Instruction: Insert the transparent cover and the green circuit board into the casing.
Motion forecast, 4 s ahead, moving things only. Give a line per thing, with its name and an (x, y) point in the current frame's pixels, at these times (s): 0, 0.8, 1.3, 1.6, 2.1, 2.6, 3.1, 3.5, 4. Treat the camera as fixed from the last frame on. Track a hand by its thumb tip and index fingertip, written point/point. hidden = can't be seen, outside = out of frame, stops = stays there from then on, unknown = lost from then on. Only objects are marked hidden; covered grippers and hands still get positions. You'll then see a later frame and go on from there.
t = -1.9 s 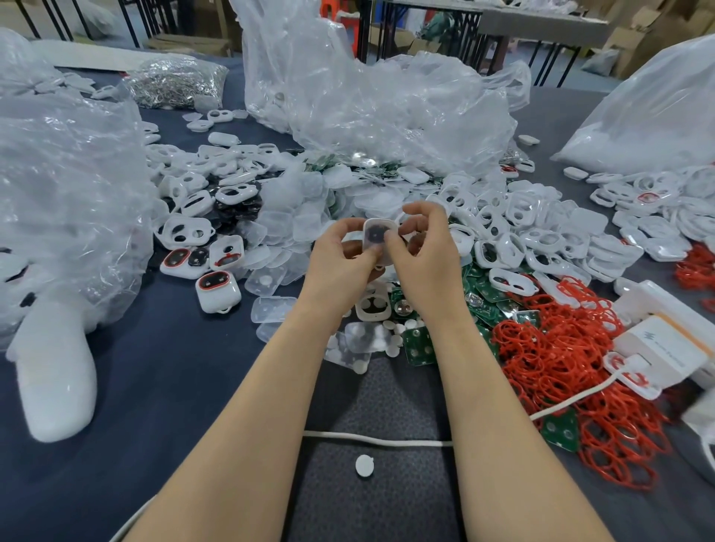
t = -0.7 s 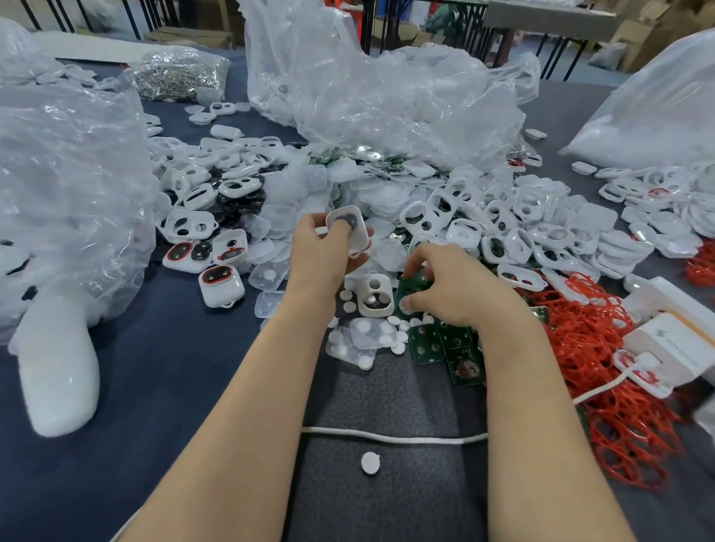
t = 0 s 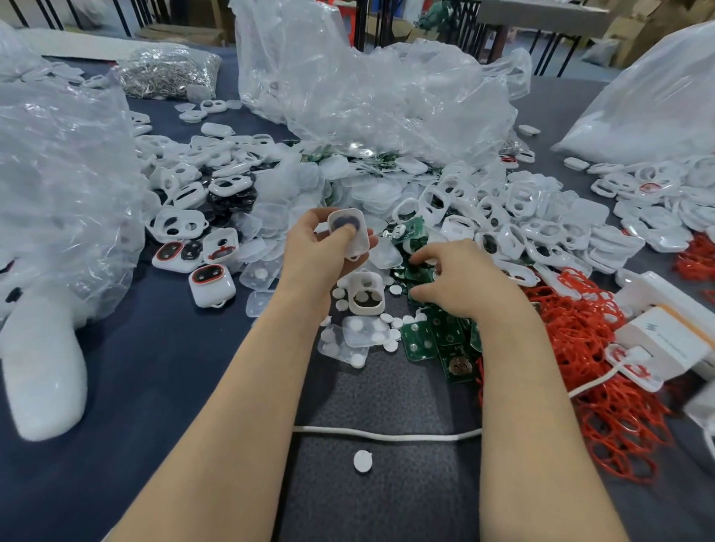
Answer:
white plastic casing with clear insert and red-ringed black button: (349, 231) (361, 233) (368, 234) (375, 242) (380, 249) (372, 239) (374, 241) stops
green circuit board: (418, 274) (410, 224) (406, 219) (397, 226) (392, 230) (400, 211) (398, 218) (379, 237) (378, 239)
left hand: (350, 228)/(346, 213) (356, 221)/(361, 218) (355, 222)/(368, 219) (362, 229)/(372, 225) (364, 233)/(382, 231) (355, 226)/(371, 224) (359, 228)/(377, 227) stops
right hand: (409, 289)/(409, 259) (422, 212)/(415, 214) (408, 214)/(399, 196) (403, 218)/(408, 206) (403, 216)/(397, 197) (400, 211)/(407, 207) (409, 213)/(400, 197) (388, 225)/(376, 216) (388, 228)/(371, 219)

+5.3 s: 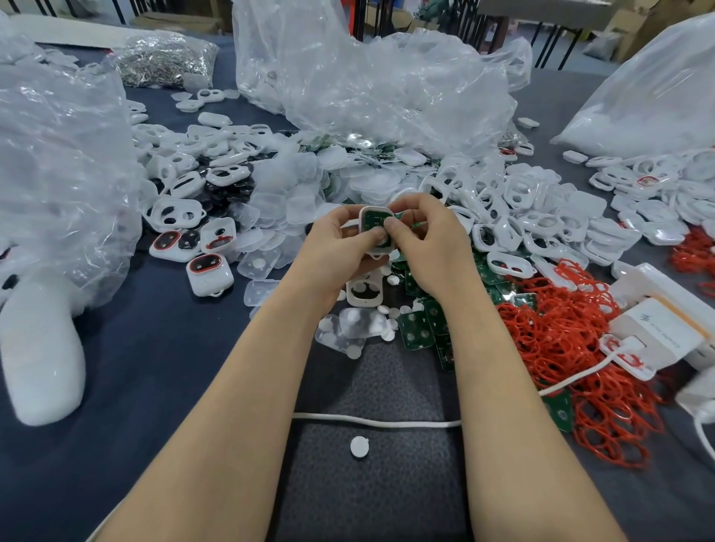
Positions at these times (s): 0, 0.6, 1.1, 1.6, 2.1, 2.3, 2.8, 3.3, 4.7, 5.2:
left hand: (382, 231)/(380, 214) (385, 229)/(390, 209) (381, 223)/(392, 208) (385, 228)/(394, 214) (377, 226)/(388, 214) (381, 225)/(390, 214) (381, 223)/(390, 207) stops

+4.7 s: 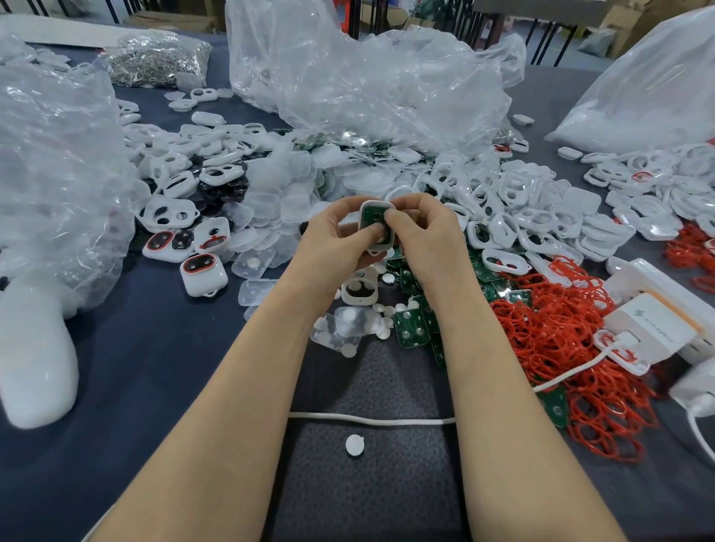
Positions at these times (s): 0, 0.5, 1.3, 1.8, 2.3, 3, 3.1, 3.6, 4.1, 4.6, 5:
white plastic casing with clear insert and red-ringed black button: (377, 226) (376, 226) (551, 157) (491, 138) (400, 150) (351, 214) (353, 216) (361, 219) (369, 218) (372, 215) (375, 217)
green circuit board: (375, 224) (376, 223) (550, 156) (492, 137) (399, 148) (350, 208) (352, 211) hidden hidden hidden hidden
white plastic back cover: hidden hidden hidden hidden (473, 137) (378, 205) (381, 206) (367, 214) (371, 215) stops
left hand: (382, 229)/(387, 206) (380, 228)/(385, 204) (555, 164)/(564, 151) (494, 139)/(498, 129) (404, 149)/(396, 131) (357, 216)/(355, 193) (356, 219)/(356, 194) (347, 215)/(362, 194) (351, 210)/(369, 194) (362, 206)/(372, 191) (365, 209)/(380, 192)
right hand: (387, 209)/(384, 210) (388, 210)/(384, 211) (584, 204)/(597, 184) (503, 188)/(483, 182) (469, 153)/(492, 130) (388, 207)/(389, 192) (384, 212)/(387, 189) (373, 215)/(374, 189) (386, 203)/(379, 185) (385, 204)/(381, 200) (387, 206)/(385, 201)

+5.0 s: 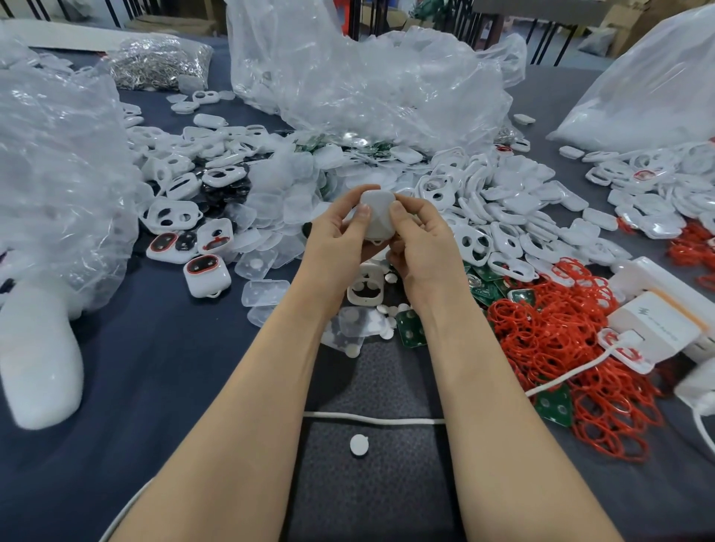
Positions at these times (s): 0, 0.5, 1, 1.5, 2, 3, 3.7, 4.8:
white plastic casing with clear insert and red-ringed black button: (378, 217) (361, 211) (373, 214) (383, 222) (386, 208) (387, 210) (379, 208) (373, 216)
white plastic back cover: (378, 215) (361, 209) (373, 210) (382, 220) (385, 205) (387, 207) hidden hidden
left hand: (368, 209)/(383, 192) (350, 203)/(364, 187) (381, 218)/(381, 191) (392, 228)/(396, 196) (379, 210)/(375, 198) (370, 211)/(391, 197) (349, 192)/(365, 208) (359, 205)/(359, 206)
right hand: (390, 205)/(387, 200) (375, 212)/(371, 198) (384, 200)/(374, 195) (396, 202)/(376, 207) (403, 195)/(385, 196) (397, 204)/(381, 198) (387, 220)/(380, 204) (374, 222)/(365, 219)

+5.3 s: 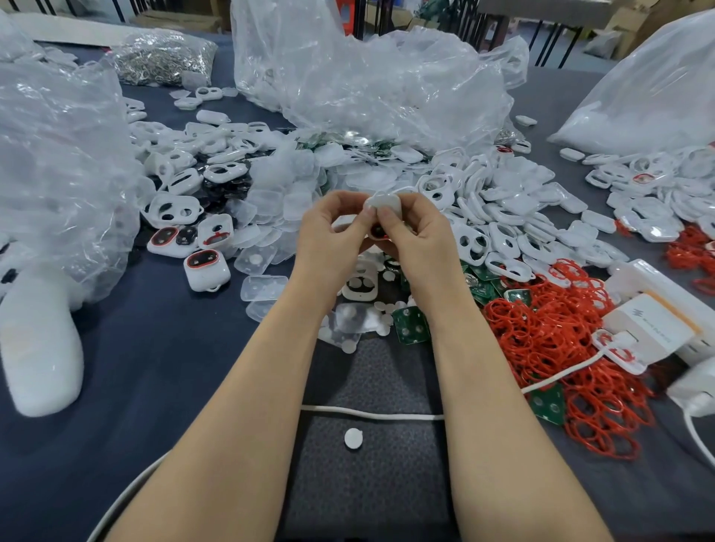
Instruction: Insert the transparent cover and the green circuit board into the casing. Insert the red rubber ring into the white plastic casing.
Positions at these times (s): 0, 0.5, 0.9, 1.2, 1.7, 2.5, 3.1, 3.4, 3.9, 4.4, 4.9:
white plastic casing with clear insert and red-ringed black button: (382, 215) (372, 199) (380, 203) (369, 214) (347, 188) hidden hidden hidden (265, 139) stops
white plastic back cover: hidden hidden (380, 201) (369, 212) hidden hidden hidden hidden hidden hidden hidden
white plastic casing shell with holes: hidden hidden hidden hidden hidden hidden hidden (261, 96) (442, 206) (475, 217) (456, 205)
left hand: (373, 207)/(374, 205) (360, 194)/(368, 185) (357, 190)/(371, 187) (355, 203)/(371, 209) (312, 166)/(344, 184) (202, 117)/(205, 113) (175, 104)/(185, 107) (264, 95)/(271, 105) (455, 198)/(440, 229) (478, 207)/(475, 208) (450, 197)/(457, 193)
right hand: (378, 212)/(376, 209) (388, 187)/(365, 198) (378, 211)/(393, 182) (357, 226)/(363, 200) (349, 201)/(337, 176) (259, 132)/(276, 119) (240, 133)/(234, 131) (291, 88)/(291, 76) (474, 217)/(474, 213) (537, 274)/(534, 262) (531, 208)/(517, 199)

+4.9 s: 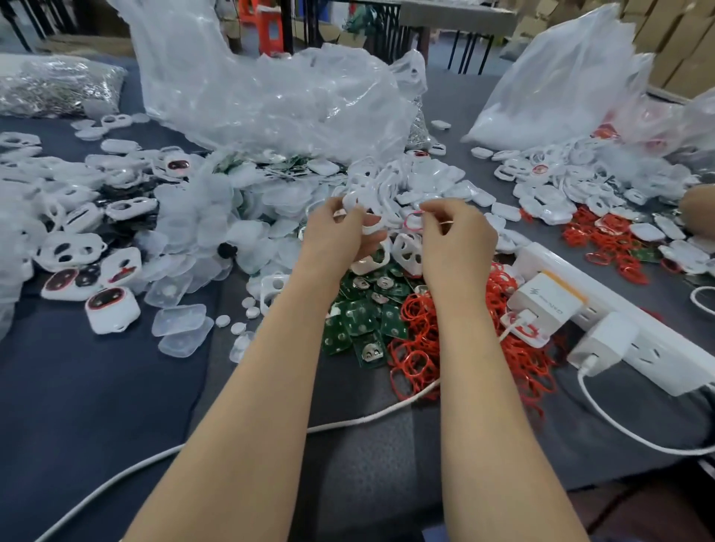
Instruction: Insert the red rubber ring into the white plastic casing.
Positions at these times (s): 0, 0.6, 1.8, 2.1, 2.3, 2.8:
white plastic casing shell with holes: (364, 212) (283, 216) (283, 218) (289, 214) (285, 217) (271, 217)
red rubber ring: (414, 220) (292, 225) (288, 224) (294, 223) (290, 226) (279, 224)
left hand: (357, 206)/(363, 202) (273, 213)/(289, 209) (288, 222)/(291, 206) (291, 215)/(294, 199) (285, 213)/(289, 206) (268, 207)/(271, 208)
right hand: (430, 209)/(418, 201) (303, 213)/(300, 215) (300, 215)/(302, 220) (303, 217)/(295, 215) (297, 220)/(297, 221) (306, 219)/(299, 217)

